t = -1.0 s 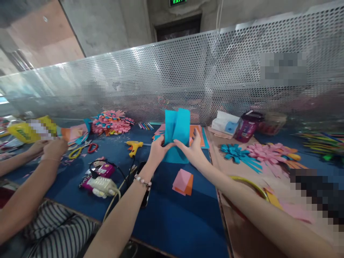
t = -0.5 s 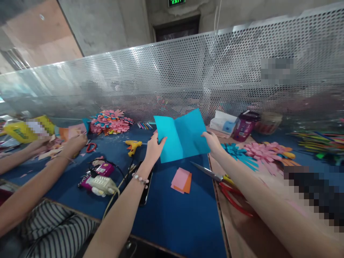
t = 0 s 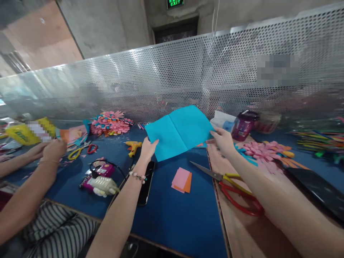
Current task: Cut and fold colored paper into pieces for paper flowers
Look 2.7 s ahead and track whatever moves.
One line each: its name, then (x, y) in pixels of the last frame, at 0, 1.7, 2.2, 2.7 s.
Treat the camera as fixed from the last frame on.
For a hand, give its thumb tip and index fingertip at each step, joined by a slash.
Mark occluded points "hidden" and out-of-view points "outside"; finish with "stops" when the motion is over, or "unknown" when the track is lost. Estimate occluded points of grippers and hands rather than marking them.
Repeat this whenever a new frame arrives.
turquoise paper sheet: (180, 133) hidden (176, 140) (177, 141)
large scissors with red and yellow handles: (226, 182) (220, 184) (212, 177) (205, 170)
right hand: (210, 132)/(208, 131) (230, 192)/(229, 189) unknown

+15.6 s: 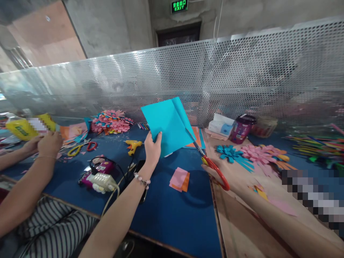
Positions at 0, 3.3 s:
turquoise paper sheet: (170, 126) (179, 126)

